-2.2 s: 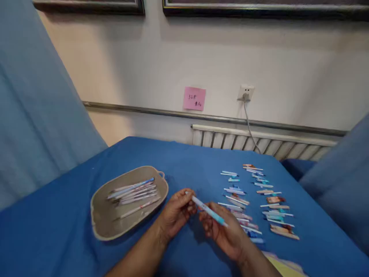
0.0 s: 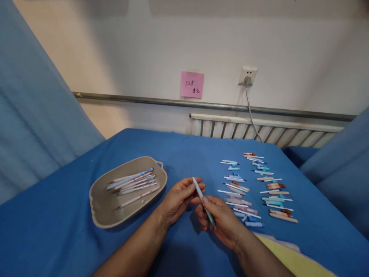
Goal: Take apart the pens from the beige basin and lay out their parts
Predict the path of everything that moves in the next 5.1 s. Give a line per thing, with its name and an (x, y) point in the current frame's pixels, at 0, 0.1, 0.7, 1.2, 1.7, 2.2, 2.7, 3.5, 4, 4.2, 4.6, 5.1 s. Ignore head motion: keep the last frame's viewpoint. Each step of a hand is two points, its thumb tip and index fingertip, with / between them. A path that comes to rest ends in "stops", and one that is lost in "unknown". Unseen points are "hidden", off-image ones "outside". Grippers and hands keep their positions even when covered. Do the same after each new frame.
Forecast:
light blue pen (front barrel): (198, 189) (199, 190) (198, 189) (195, 187) (195, 185) (196, 184) (180, 175) (174, 177) (188, 189) (191, 194) (196, 197) (196, 197)
light blue pen top with turquoise clip: hidden hidden hidden hidden hidden hidden (202, 197) (219, 186) (214, 199) (205, 199) (209, 199) (212, 196)
white ink refill: hidden hidden hidden hidden hidden hidden (195, 186) (205, 180) (192, 190) (194, 194) (199, 198) (198, 197)
left hand: (197, 185)/(200, 180) (198, 187)/(201, 178) (202, 188)/(201, 184) (194, 180)/(196, 176) (194, 181)/(195, 175) (196, 183)/(199, 178) (186, 173)/(186, 175) (180, 172)/(180, 177) (195, 182)/(196, 187) (198, 187)/(198, 190) (203, 192)/(202, 193) (201, 191)/(203, 193)
right hand: (204, 197)/(195, 204) (204, 199)/(198, 209) (201, 197)/(201, 210) (202, 198)/(196, 206) (201, 198)/(198, 206) (203, 196)/(199, 205) (201, 198)/(199, 206) (215, 186)/(215, 194) (212, 189)/(208, 197) (209, 196)/(207, 197) (206, 199)/(204, 199) (209, 194)/(209, 194)

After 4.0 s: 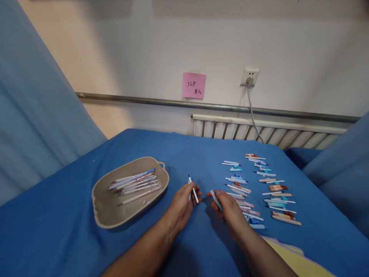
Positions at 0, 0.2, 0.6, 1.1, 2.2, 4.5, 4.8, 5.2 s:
light blue pen (front barrel): (190, 189) (193, 194) (197, 198) (198, 197) (201, 201) (195, 212) (196, 195) (198, 196)
light blue pen top with turquoise clip: (216, 200) (207, 200) (211, 200) (214, 197) (215, 198) hidden (205, 183) (210, 188)
white ink refill: (194, 191) (196, 195) (200, 199) (200, 198) (203, 205) (197, 214) (199, 198) (200, 198)
left hand: (196, 183)/(198, 188) (200, 188)/(199, 191) (204, 193)/(204, 194) (203, 192)/(205, 194) (209, 197)/(208, 200) (199, 190)/(206, 192) (204, 190)/(204, 189) (206, 192)/(207, 192)
right hand: (214, 190)/(210, 198) (211, 197)/(209, 198) (208, 200)/(206, 199) (211, 195)/(211, 195) (215, 194)/(216, 197) (158, 187)/(157, 190) (201, 195)/(198, 197) (215, 188)/(216, 187)

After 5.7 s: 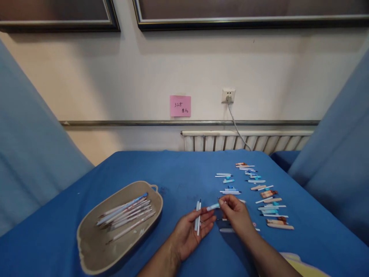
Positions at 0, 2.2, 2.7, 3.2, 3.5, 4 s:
light blue pen top with turquoise clip: (214, 207) (208, 217) (207, 221) (204, 216) (207, 216) (214, 216)
left hand: (204, 212)/(208, 210) (205, 215)/(205, 208) (205, 217)/(204, 212) (202, 214)/(199, 210) (204, 216)/(202, 210) (205, 214)/(212, 211)

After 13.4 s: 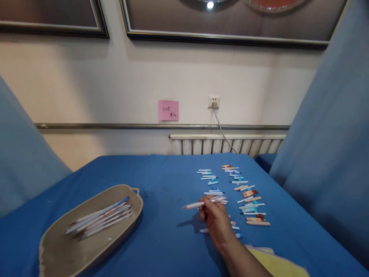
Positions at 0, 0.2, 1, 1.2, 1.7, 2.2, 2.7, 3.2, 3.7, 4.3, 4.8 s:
pale pink pen: (202, 204) (197, 209) (198, 208) (197, 207) (193, 208) (184, 225) (182, 219) (183, 215) (181, 216) (179, 218) (169, 207)
right hand: (205, 198)/(201, 201) (200, 203)/(197, 206) (199, 204)/(197, 207) (201, 202)/(198, 206) (198, 206)/(196, 208) (185, 224)/(177, 235) (186, 225)/(182, 236) (185, 222)/(183, 232) (184, 224)/(182, 234) (183, 228)/(180, 238) (182, 230)/(180, 240)

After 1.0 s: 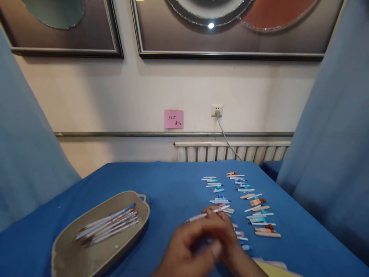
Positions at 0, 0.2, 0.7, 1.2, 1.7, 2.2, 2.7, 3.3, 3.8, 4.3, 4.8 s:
pale pink pen: (206, 214) (206, 213) (201, 214) (193, 231) (190, 224) (192, 220) (190, 221) (188, 223) (178, 212) (175, 206) (176, 204)
pale pink pen top: hidden hidden hidden hidden hidden hidden hidden hidden (191, 236) (193, 230) (202, 224)
white ink refill: hidden hidden hidden hidden hidden hidden hidden hidden (186, 225) (185, 216) (190, 217)
right hand: (207, 209)/(205, 213) (209, 207)/(206, 212) (207, 211)/(204, 214) (194, 229)/(186, 241) (195, 230)/(191, 241) (194, 228)/(192, 238) (193, 229)/(191, 240) (191, 233)/(189, 244) (191, 235)/(189, 246) (194, 228)/(191, 240) (199, 223)/(204, 232)

